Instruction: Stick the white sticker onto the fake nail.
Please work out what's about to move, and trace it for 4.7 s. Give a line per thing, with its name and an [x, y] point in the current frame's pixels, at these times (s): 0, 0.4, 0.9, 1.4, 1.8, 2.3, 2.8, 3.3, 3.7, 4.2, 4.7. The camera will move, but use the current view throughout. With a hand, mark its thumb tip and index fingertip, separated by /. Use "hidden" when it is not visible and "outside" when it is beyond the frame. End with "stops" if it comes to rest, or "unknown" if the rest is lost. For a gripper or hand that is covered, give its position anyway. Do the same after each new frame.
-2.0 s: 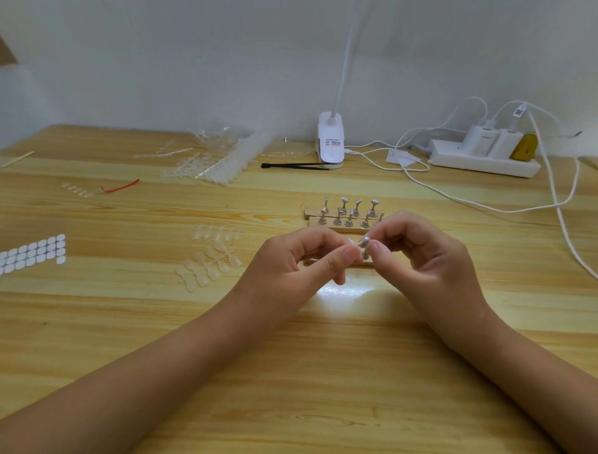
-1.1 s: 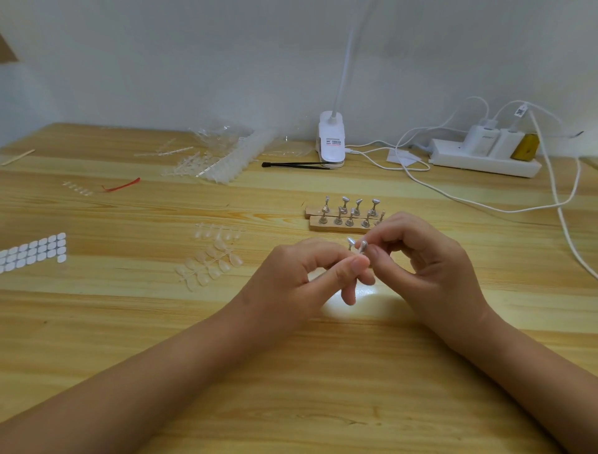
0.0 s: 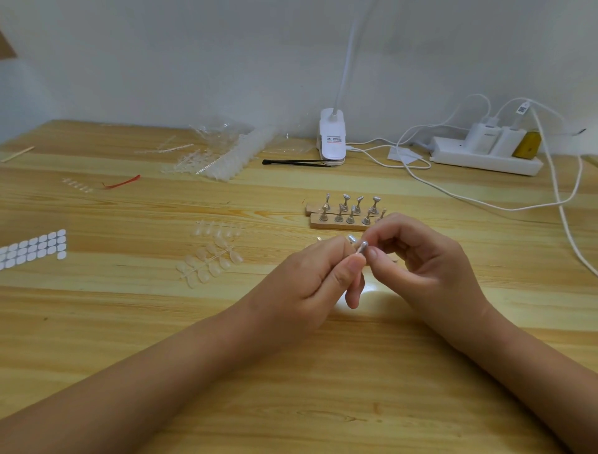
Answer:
metal nail holder peg: [361, 249] [354, 241] [349, 241] [343, 233] [330, 207] [306, 202] [360, 230] [344, 223] [359, 236] stops
clear fake nail: hidden hidden hidden hidden hidden hidden [371, 229] [381, 208] [363, 226] stops
left hand: [360, 255]/[361, 290] [345, 236]/[351, 271] [337, 228]/[352, 267] [344, 238]/[360, 241] [323, 211]/[347, 211] [298, 211]/[317, 214] [347, 239]/[364, 235] [335, 228]/[354, 214] [347, 244]/[362, 227] stops
right hand: [365, 254]/[360, 252] [364, 249]/[360, 246] [366, 250]/[360, 250] [451, 177]/[445, 209] [402, 207]/[396, 203] [347, 285]/[355, 279] [373, 232]/[377, 218] [397, 218]/[384, 192] [367, 235]/[361, 212] [377, 231]/[362, 210] [371, 238]/[357, 217]

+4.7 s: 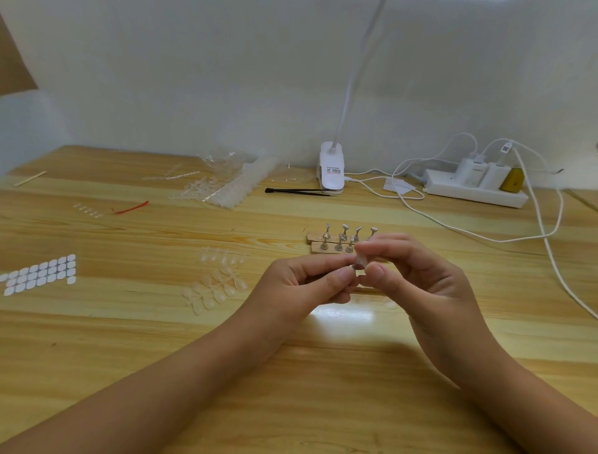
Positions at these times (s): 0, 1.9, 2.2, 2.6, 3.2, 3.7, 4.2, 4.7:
metal nail holder peg: [358, 265] [332, 274] stops
clear sheet of white stickers: [41, 273] hidden hidden [294, 261] [302, 308] [302, 305] [251, 251] [123, 284]
clear fake nail: [363, 259] [335, 267] stops

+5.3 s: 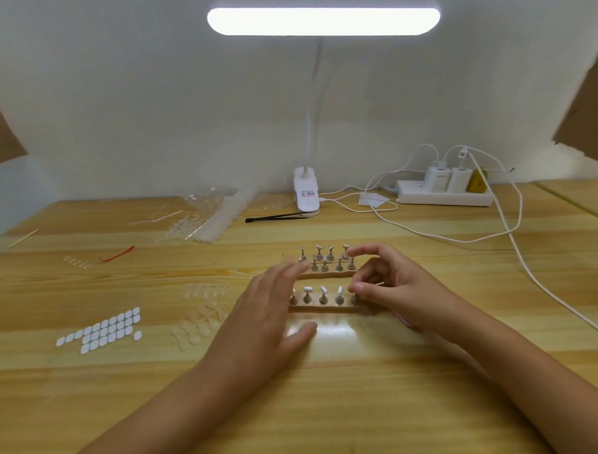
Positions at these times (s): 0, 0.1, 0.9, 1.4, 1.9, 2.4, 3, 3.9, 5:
wooden nail stand base: [325, 303] [325, 303] [320, 296] [322, 289] [325, 301] [308, 326] stops
metal nail holder peg: [307, 295] [307, 295] [303, 291] [302, 287] [306, 295] [306, 302] [306, 315] [306, 315] hidden
metal nail holder peg: [355, 297] [355, 297] [350, 286] [352, 278] [376, 247] [333, 290] [309, 286] [314, 293] [315, 299]
metal nail holder peg: [292, 297] [292, 297] [288, 296] [289, 291] [293, 299] [294, 308] [296, 325] [296, 325] hidden
clear fake nail: [308, 289] [308, 289] [302, 284] [301, 279] [308, 288] [308, 295] [309, 306] hidden hidden
small white oval sticker: hidden hidden hidden [356, 241] [385, 221] [322, 250] [329, 281] [320, 292] [316, 297]
left hand: [318, 323]/[316, 263] [310, 311]/[304, 255] [302, 300]/[294, 246] [301, 296]/[295, 250] [304, 304]/[304, 265] [323, 301]/[326, 283] [309, 292]/[306, 290] [308, 300]/[314, 298] [309, 303]/[312, 299]
right hand: [352, 288]/[344, 254] [351, 289]/[344, 256] [352, 291]/[342, 256] [360, 276]/[356, 240] [390, 242]/[382, 220] [335, 283]/[322, 250] [333, 286]/[335, 279] [329, 289]/[325, 288] [319, 294]/[316, 275]

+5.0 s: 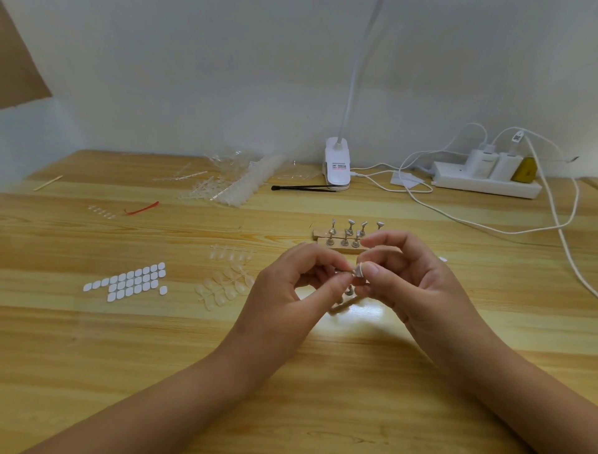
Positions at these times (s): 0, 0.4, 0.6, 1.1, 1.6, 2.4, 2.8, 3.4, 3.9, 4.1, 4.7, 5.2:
metal nail holder peg: [355, 273] [355, 267] [356, 269] [356, 277] [353, 282] [357, 287] [358, 284] [369, 286] [361, 281] [361, 281] [361, 274] [356, 267]
clear fake nail: hidden hidden hidden hidden hidden hidden hidden hidden hidden hidden [374, 252] [363, 259]
small white oval sticker: [360, 271] [357, 259] [358, 262] [358, 273] [356, 279] [360, 287] [361, 282] hidden hidden hidden hidden hidden
left hand: [350, 276]/[355, 273] [348, 272]/[363, 266] [346, 274]/[361, 267] [352, 282]/[362, 284] [349, 284]/[350, 301] [353, 290]/[351, 303] [354, 286]/[357, 301] [362, 292]/[371, 278] [355, 284]/[359, 276] [355, 287]/[360, 279] [358, 281]/[365, 272] [353, 279]/[363, 269]
right hand: [365, 268]/[361, 248] [378, 266]/[360, 255] [375, 268]/[359, 259] [355, 280]/[359, 273] [360, 286]/[357, 281] [368, 289]/[360, 290] [360, 283]/[360, 288] [392, 252]/[391, 241] [400, 296]/[402, 287] [389, 304]/[393, 295] [380, 263]/[375, 255] [373, 266]/[363, 252]

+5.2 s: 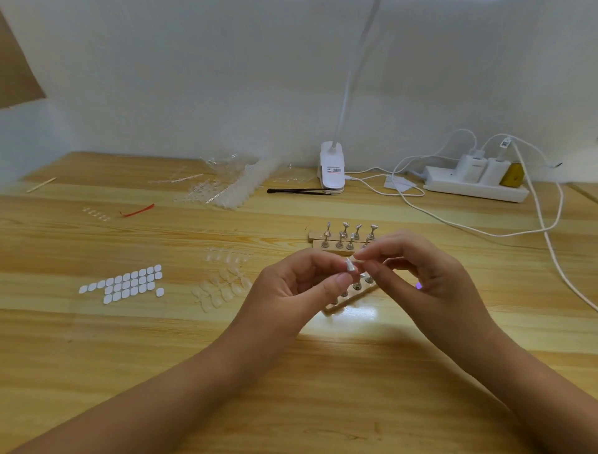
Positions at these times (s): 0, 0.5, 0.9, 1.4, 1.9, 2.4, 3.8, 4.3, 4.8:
metal nail holder peg: [350, 269] [350, 267] [338, 259] [335, 263] [333, 271] [324, 267] [343, 267] [346, 273] [350, 274]
clear fake nail: [358, 261] [358, 270] [357, 268] [350, 266] [349, 271] [355, 270] [374, 243] [356, 267] [351, 271]
left hand: [348, 280]/[357, 270] [347, 280]/[356, 273] [336, 270]/[353, 267] [335, 268]/[353, 271] [334, 280]/[341, 284] [333, 273]/[335, 274] [343, 271]/[351, 261] [344, 279]/[348, 270] [346, 283]/[348, 278]
right hand: [367, 267]/[357, 254] [369, 276]/[358, 268] [368, 276]/[357, 265] [365, 281]/[358, 268] [359, 282]/[355, 274] [362, 278]/[358, 261] [380, 260]/[385, 242] [355, 279]/[362, 263] [352, 283]/[356, 267]

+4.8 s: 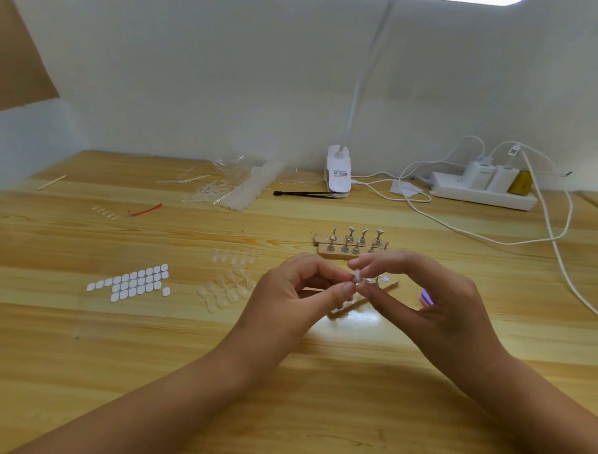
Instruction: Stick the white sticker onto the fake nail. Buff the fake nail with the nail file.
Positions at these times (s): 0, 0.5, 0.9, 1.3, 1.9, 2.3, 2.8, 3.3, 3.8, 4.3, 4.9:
metal nail holder peg: [349, 294] [348, 293] [348, 292] [339, 288] [339, 287] [339, 287] hidden hidden hidden hidden hidden
metal nail holder peg: [356, 279] [365, 268] [388, 273] [384, 283] [384, 280] [384, 280] hidden hidden hidden hidden hidden
metal nail holder peg: [338, 301] [338, 300] [337, 299] [325, 291] [327, 288] [316, 266] [352, 283] [346, 275] [350, 281] [353, 286] [355, 288]
purple and pink nail buffer: [426, 298] [426, 298] [426, 298] [426, 298] [426, 298] [434, 282] [374, 262] [384, 266] [409, 283] [406, 295] [402, 299]
clear fake nail: [358, 275] [373, 257] [392, 263] [385, 273] [388, 273] [388, 273] hidden hidden hidden hidden hidden
left hand: [352, 287]/[355, 283] [365, 301]/[357, 257] [343, 315]/[339, 292] [329, 300]/[329, 285] [339, 295]/[331, 286] [321, 263]/[319, 265] [353, 287]/[349, 286] [350, 283]/[346, 276] [355, 287]/[351, 283] [354, 292]/[353, 290] [348, 288]/[356, 288]
right hand: [358, 288]/[363, 272] [379, 270]/[384, 250] [395, 272]/[396, 254] [388, 282]/[387, 273] [407, 259]/[411, 249] [411, 276]/[409, 269] [383, 264]/[368, 255] [387, 258]/[375, 252] [359, 289]/[360, 287] [358, 291]/[362, 292] [352, 295]/[352, 283]

